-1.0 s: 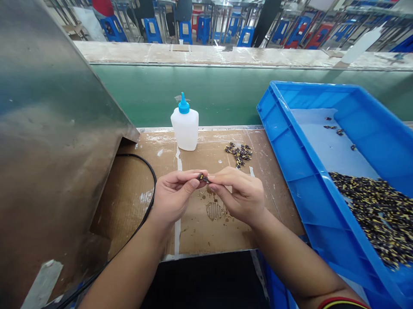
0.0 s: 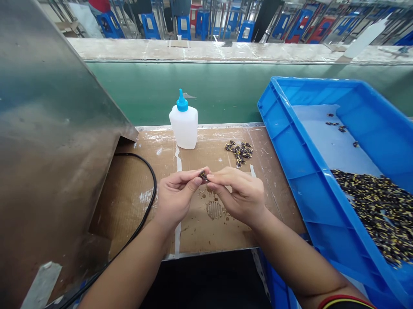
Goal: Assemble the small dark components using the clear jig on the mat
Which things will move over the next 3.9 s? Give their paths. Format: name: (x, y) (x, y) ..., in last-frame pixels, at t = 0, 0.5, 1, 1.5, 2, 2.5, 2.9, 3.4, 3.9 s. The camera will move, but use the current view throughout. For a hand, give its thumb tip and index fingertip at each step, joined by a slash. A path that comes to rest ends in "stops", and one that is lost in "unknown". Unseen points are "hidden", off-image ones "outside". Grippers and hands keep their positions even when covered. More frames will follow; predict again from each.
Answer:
small black and gold component: (205, 178) (205, 177) (206, 177) (207, 174) (210, 175) (209, 176) (209, 176) (216, 168) (210, 174)
left hand: (201, 179)/(199, 174) (204, 178)/(202, 174) (202, 180)/(201, 176) (202, 178)/(203, 172) (203, 182)/(209, 177) (202, 179)/(206, 177) (202, 178)/(206, 176) (200, 174)/(201, 172) (204, 177)/(203, 178)
right hand: (210, 184)/(207, 183) (213, 185)/(204, 182) (213, 184)/(206, 182) (215, 178)/(211, 179) (213, 178)/(211, 178) (213, 179)/(209, 178) (213, 178)/(209, 177) (218, 172)/(218, 166) (213, 177)/(209, 173)

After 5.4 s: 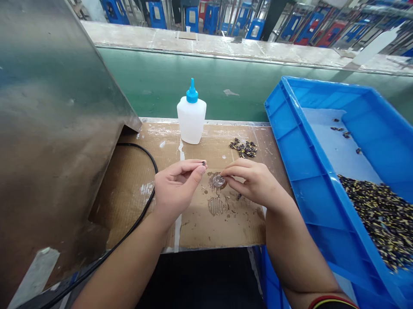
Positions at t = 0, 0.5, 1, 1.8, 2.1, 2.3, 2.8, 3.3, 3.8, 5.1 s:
small dark oval shell: (204, 163) (203, 163) (200, 168) (207, 171) (207, 171) (208, 172) (208, 171) (209, 171) stops
small black and gold component: (220, 176) (223, 174) (221, 179) (215, 173) (215, 173) (214, 173) (213, 172) (214, 172) (216, 170) (213, 173)
left hand: (204, 167)/(204, 167) (203, 168)/(202, 165) (200, 167)/(199, 169) (210, 172)/(207, 171) (208, 172)/(207, 170) (209, 172)/(208, 171) (206, 172)/(206, 171) (207, 173)/(207, 171) (212, 174)/(215, 167) (210, 172)/(211, 172)
right hand: (226, 176)/(222, 177) (229, 173)/(226, 175) (226, 180)/(222, 177) (219, 182)/(219, 176) (218, 182)/(217, 176) (219, 181)/(217, 176) (218, 180)/(214, 176) (219, 181)/(215, 176) (222, 177)/(217, 173) (216, 174)/(214, 175)

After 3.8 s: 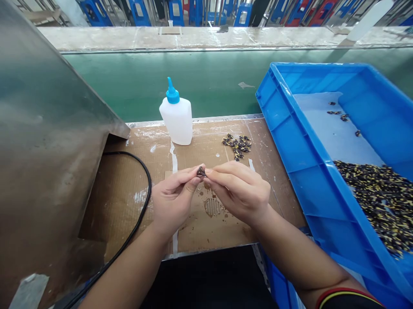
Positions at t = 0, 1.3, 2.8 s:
right hand: (211, 180)/(203, 178) (205, 177)/(203, 179) (211, 177)/(208, 162)

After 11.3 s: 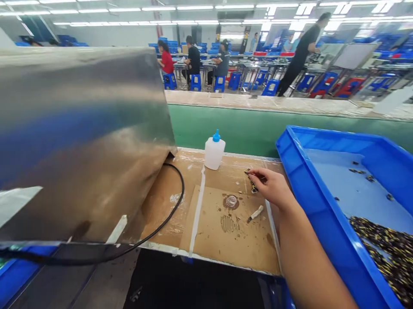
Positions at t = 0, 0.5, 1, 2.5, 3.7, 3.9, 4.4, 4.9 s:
small dark oval shell: hidden (230, 184) (221, 179) (219, 174) (218, 177) (219, 179) (222, 181) (223, 182)
small black and gold component: (247, 173) (243, 176) (234, 177) (229, 196) (239, 189) (241, 187) (229, 183) (229, 183)
right hand: (251, 176)/(247, 173) (247, 177)/(243, 177) (236, 178)/(233, 178) (236, 194)/(231, 197) (243, 190)/(242, 191) (243, 187)/(242, 186) (232, 189)/(231, 182) (231, 190)/(231, 184)

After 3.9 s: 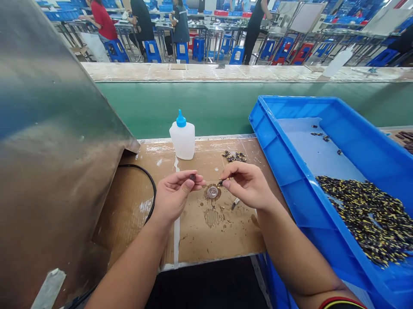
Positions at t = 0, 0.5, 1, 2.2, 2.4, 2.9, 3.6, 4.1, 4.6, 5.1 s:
small dark oval shell: (192, 178) (196, 182) (197, 183) (199, 184) stops
small black and gold component: (220, 183) (204, 184) (204, 184) (202, 186) (203, 185) (202, 186) (204, 181) (205, 182) stops
left hand: (195, 181)/(194, 173) (198, 185)/(198, 178) (196, 183)/(200, 180) (198, 185)/(201, 180) stops
right hand: (222, 182)/(221, 182) (209, 189)/(206, 184) (208, 191)/(207, 186) (209, 189)/(206, 189) (209, 190)/(206, 189) (207, 190)/(204, 189) (209, 185)/(205, 184) (209, 189)/(208, 189) (207, 193)/(205, 193) (209, 192)/(207, 193)

